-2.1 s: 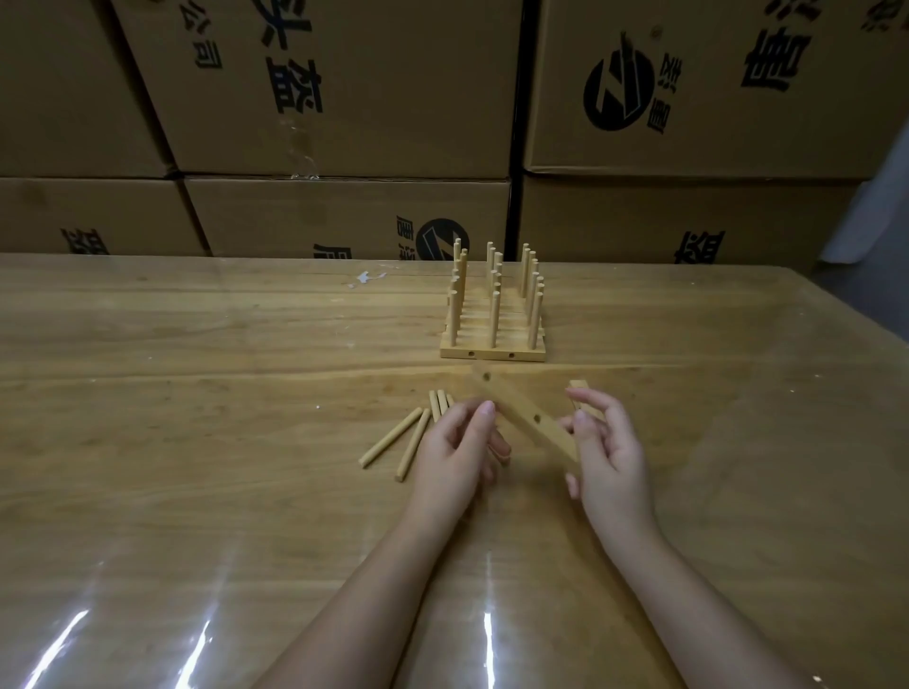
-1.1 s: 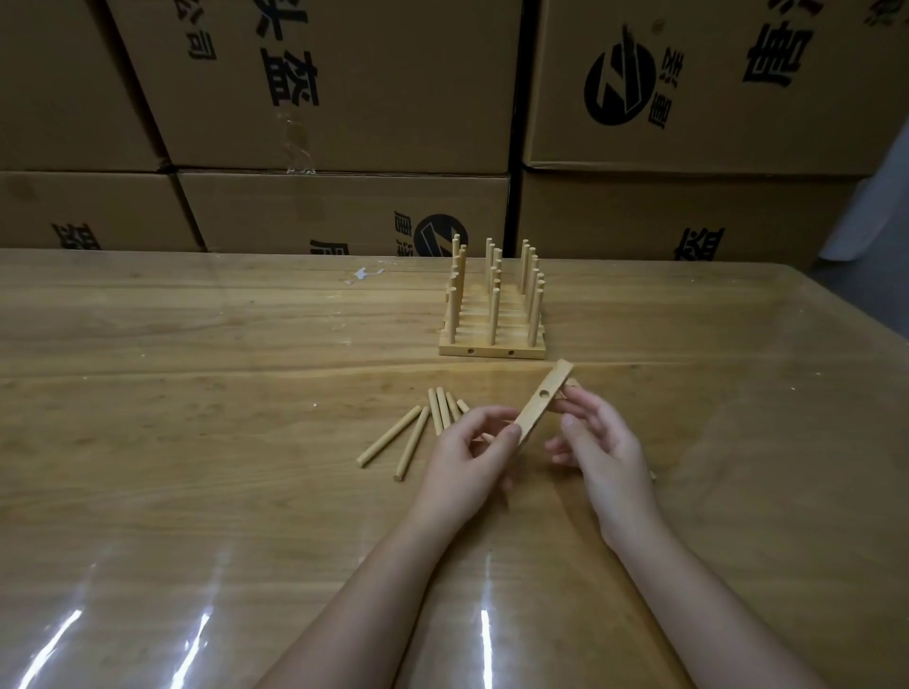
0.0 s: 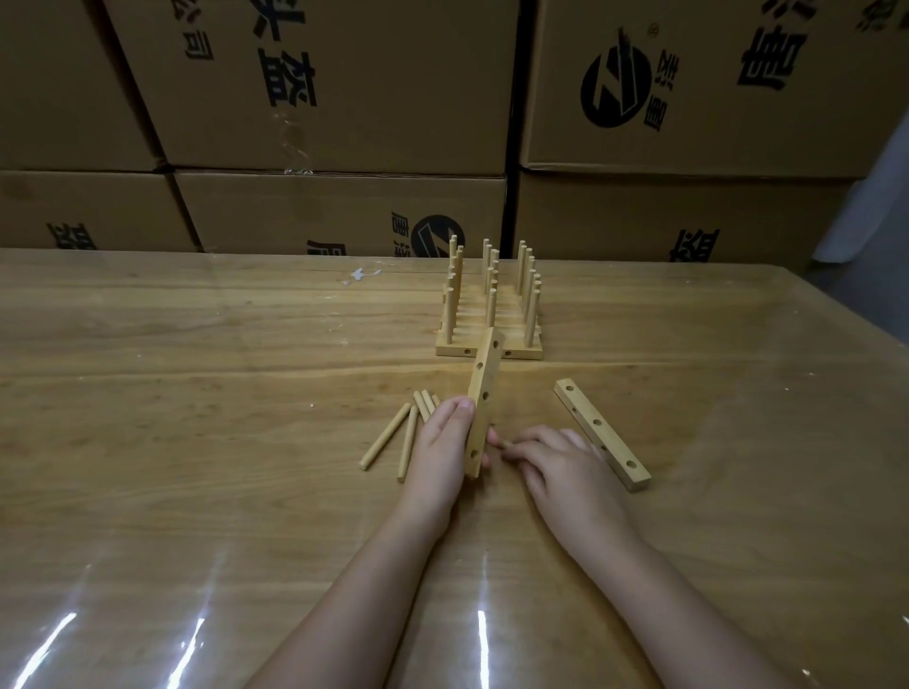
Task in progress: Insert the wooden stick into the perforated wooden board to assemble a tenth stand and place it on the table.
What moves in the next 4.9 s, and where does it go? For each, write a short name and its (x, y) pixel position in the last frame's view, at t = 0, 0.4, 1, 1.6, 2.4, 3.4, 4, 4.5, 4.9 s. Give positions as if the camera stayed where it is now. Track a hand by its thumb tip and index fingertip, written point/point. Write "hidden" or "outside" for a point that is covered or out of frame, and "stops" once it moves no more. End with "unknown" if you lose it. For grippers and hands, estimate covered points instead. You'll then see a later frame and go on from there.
perforated wooden board: (483, 402) (485, 402) (516, 418) (523, 425) (516, 426) (461, 396) (462, 397) (459, 396) (481, 400)
wooden stick: (508, 448) (533, 419) (605, 416) (611, 410) (581, 370) (474, 315) (474, 316) (470, 314) (495, 322)
wooden stick: (448, 411) (448, 411) (448, 411) (448, 411) (448, 411) hidden (491, 422) (524, 443) (530, 413)
left hand: (468, 400)/(490, 420) (471, 400)/(492, 412) (503, 416)/(519, 402) (510, 426)/(528, 406) (503, 416)/(520, 411) (446, 392)/(466, 391) (445, 392)/(467, 393) (441, 390)/(465, 391) (465, 394)/(491, 396)
right hand: (516, 455)/(495, 447) (545, 432)/(545, 400) (573, 404)/(566, 396) (586, 396)/(583, 393) (577, 404)/(579, 398) (483, 488)/(473, 458) (498, 468)/(485, 430) (533, 449)/(530, 424) (557, 414)/(539, 410)

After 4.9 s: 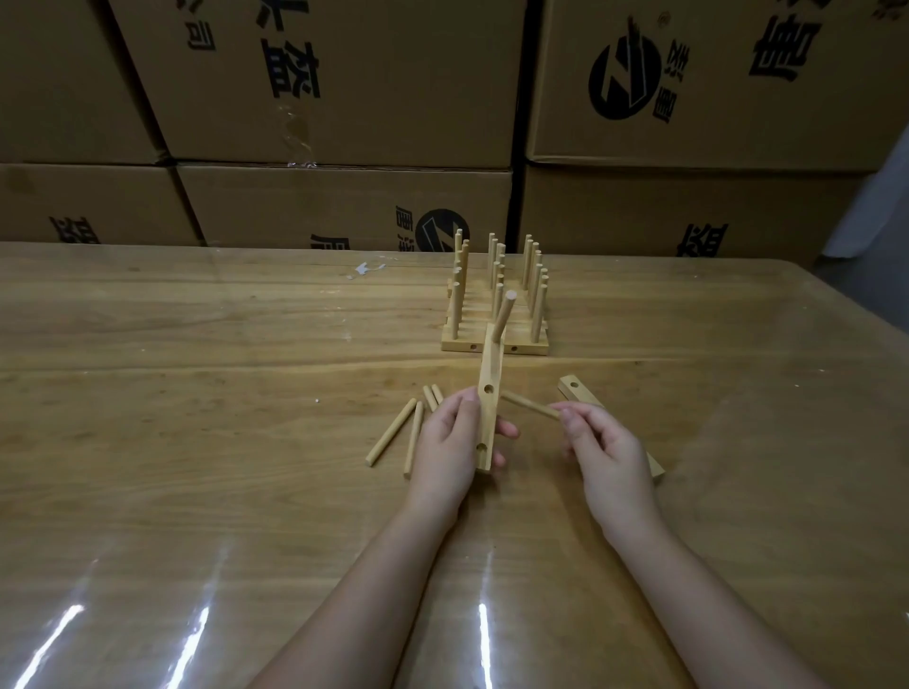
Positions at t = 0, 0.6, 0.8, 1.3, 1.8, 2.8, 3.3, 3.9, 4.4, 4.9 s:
perforated wooden board: (489, 396) (498, 397) (498, 397) (508, 400) (516, 414) (529, 436) (531, 440) (531, 434) (529, 438) (508, 416)
wooden stick: (503, 317) (524, 320) (520, 319) (505, 311) (517, 326) (554, 357) (570, 367) (560, 354) (551, 356) (506, 325)
wooden stick: (541, 409) (545, 416) (546, 412) (588, 406) (577, 419) (590, 427) (589, 428) (572, 403) (565, 409) (521, 371)
left hand: (472, 390)/(498, 392) (486, 395)/(501, 387) (487, 395)/(500, 389) (505, 399)/(529, 398) (517, 417)/(534, 408) (531, 445)/(548, 429) (534, 447)/(549, 436) (532, 434)/(548, 436) (530, 436)/(548, 433) (503, 410)/(528, 405)
right hand: (565, 410)/(547, 406) (546, 423)/(544, 413) (548, 422)/(547, 413) (571, 411)/(560, 399) (572, 402)/(554, 402) (579, 399)/(577, 432) (564, 403)/(566, 430) (600, 397)/(594, 364) (593, 397)/(581, 382) (523, 449)/(509, 432)

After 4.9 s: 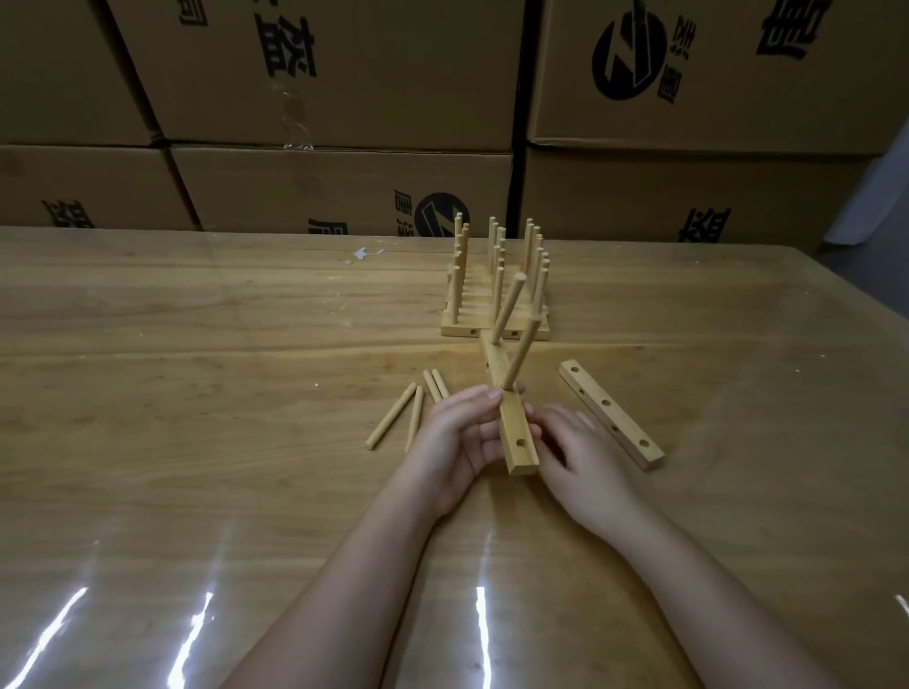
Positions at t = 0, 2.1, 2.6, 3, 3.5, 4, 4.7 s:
perforated wooden board: (508, 399) (486, 382) (482, 378) (481, 376) (476, 374) stops
wooden stick: (507, 308) (493, 287) (456, 294) (444, 298) (431, 307) stops
wooden stick: (521, 354) (510, 330) (493, 334) (489, 337) (477, 346) stops
wooden stick: (443, 388) hidden (579, 394) (564, 395) (567, 397) (566, 400) (560, 395)
left hand: (503, 394)/(529, 389) (480, 376)/(504, 372) (482, 376)/(495, 370) stops
right hand: (523, 432)/(509, 416) (503, 415)/(510, 403) (588, 398)/(585, 396) (571, 401)/(571, 394) (564, 410)/(559, 389) (564, 417)/(558, 391) (559, 406)/(537, 383)

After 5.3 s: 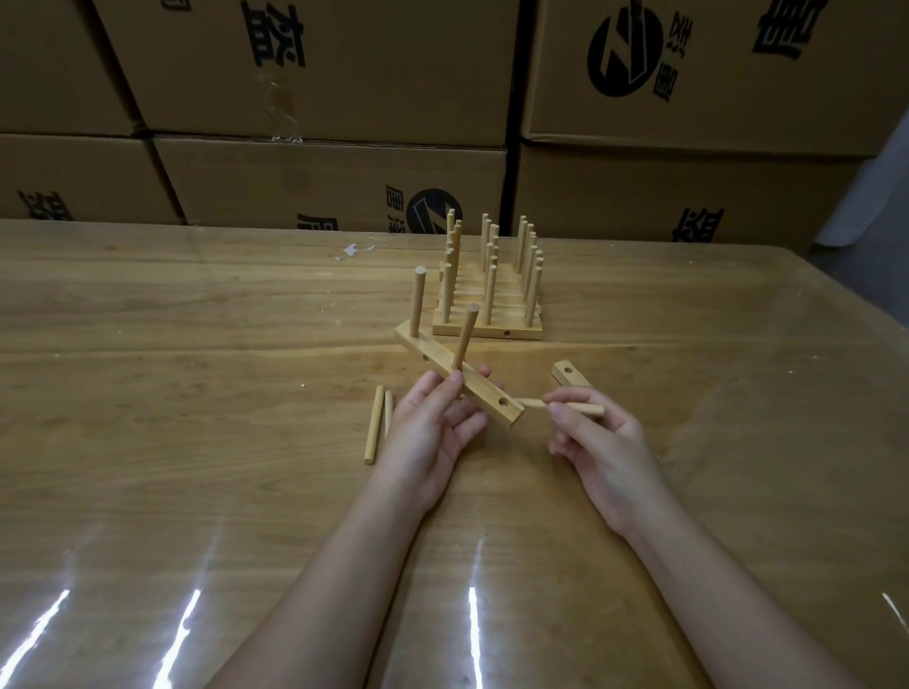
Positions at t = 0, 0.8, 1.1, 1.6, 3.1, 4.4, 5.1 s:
perforated wooden board: (457, 374) (458, 375) (460, 376) (467, 384) (466, 389) (478, 392) (478, 386)
wooden stick: (416, 301) (433, 304) (434, 312) (465, 319) (457, 319) (452, 313) (424, 322)
wooden stick: (464, 338) (487, 341) (487, 354) (507, 367) (501, 363) (497, 344) (482, 332)
wooden stick: (560, 406) (559, 395) (558, 397) (556, 405) (544, 404) (544, 378) (543, 338)
left hand: (464, 375)/(475, 366) (469, 378)/(481, 367) (469, 384)/(480, 367) (479, 389)/(487, 373) (473, 390)/(487, 381) (481, 389)/(503, 390) (475, 378)/(485, 371)
right hand: (550, 412)/(540, 398) (573, 384)/(549, 383) (569, 389)/(548, 390) (556, 399)/(549, 398) (538, 400)/(534, 403) (529, 406)/(515, 394) (544, 393)/(544, 373)

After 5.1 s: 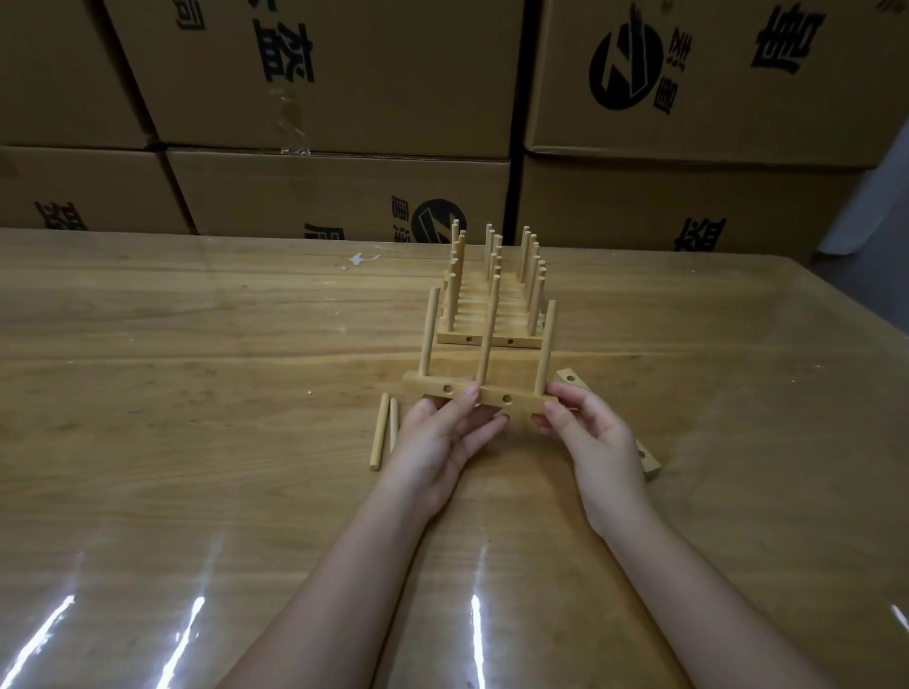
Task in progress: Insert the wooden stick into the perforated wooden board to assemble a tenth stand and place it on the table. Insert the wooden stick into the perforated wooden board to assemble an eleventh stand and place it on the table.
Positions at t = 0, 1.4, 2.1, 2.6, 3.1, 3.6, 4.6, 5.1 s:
perforated wooden board: (481, 393) (496, 399) (495, 385) (486, 365) (484, 346) stops
perforated wooden board: (608, 420) (608, 420) (608, 420) (608, 420) (608, 420) (608, 420) (520, 388) (473, 397)
wooden stick: (429, 331) (441, 344) (452, 328) (442, 325) (444, 309) stops
wooden stick: (486, 341) (502, 352) (505, 342) (488, 327) (488, 312) stops
wooden stick: (545, 347) (564, 355) (558, 353) (535, 327) (532, 314) stops
wooden stick: (456, 398) (456, 398) (456, 398) (456, 398) (456, 398) (456, 398) (456, 398) (485, 391)
left hand: (479, 386)/(489, 379) (469, 389)/(482, 384) (489, 399)/(479, 388) (500, 403)/(510, 393) (498, 406)/(505, 392) (500, 404)/(506, 391) (489, 383)/(508, 390) (468, 376)/(487, 382)
right hand: (547, 401)/(547, 381) (552, 403)/(556, 379) (546, 397)/(550, 378) (536, 365)/(540, 351) (532, 344)/(545, 337) (534, 339)/(544, 330) (527, 402)/(546, 435) (510, 397)/(504, 397)

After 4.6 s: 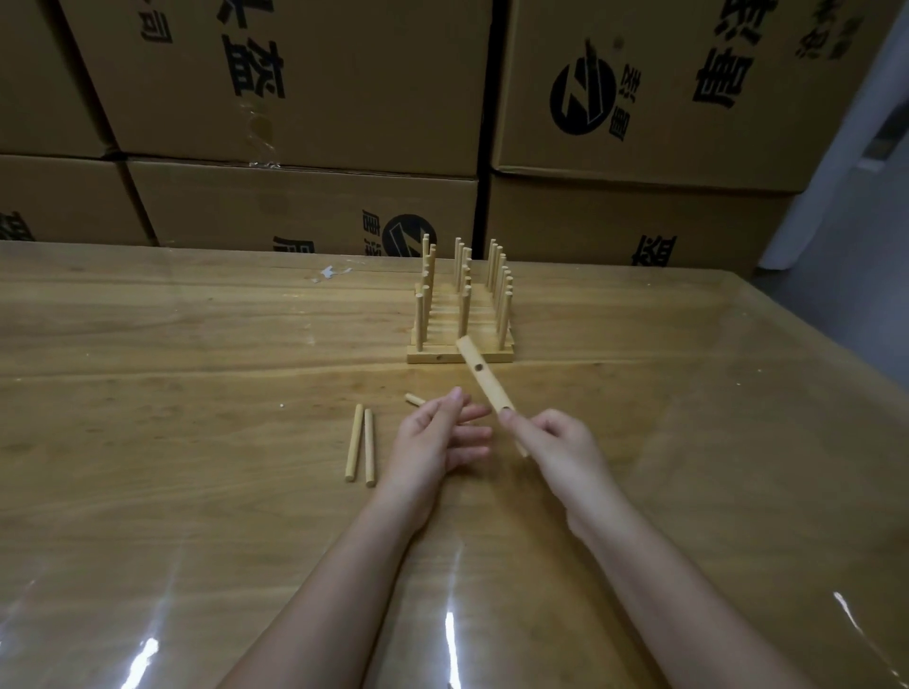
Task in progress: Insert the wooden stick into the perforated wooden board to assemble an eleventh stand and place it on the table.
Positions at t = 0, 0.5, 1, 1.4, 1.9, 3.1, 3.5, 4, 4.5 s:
perforated wooden board: (493, 393) (446, 403) (430, 402) (449, 409) (468, 402) (495, 420) (494, 417) (492, 426) (501, 428)
wooden stick: (433, 408) (460, 400) (487, 392) (590, 370) (581, 383) (564, 403) (559, 401) (558, 407) (565, 407)
left hand: (462, 391)/(481, 398) (442, 385)/(460, 390) (427, 381)/(447, 388) (441, 384)/(461, 394) (454, 389)/(477, 400) (489, 408)/(502, 385) (485, 408)/(500, 385) (481, 416)/(499, 391) (487, 417)/(506, 386)
right hand: (499, 409)/(518, 440) (482, 405)/(477, 405) (504, 403)/(500, 405) (574, 396)/(566, 373) (560, 392)/(554, 377) (549, 397)/(538, 388) (546, 399)/(536, 388) (544, 402)/(533, 394) (551, 399)/(539, 392)

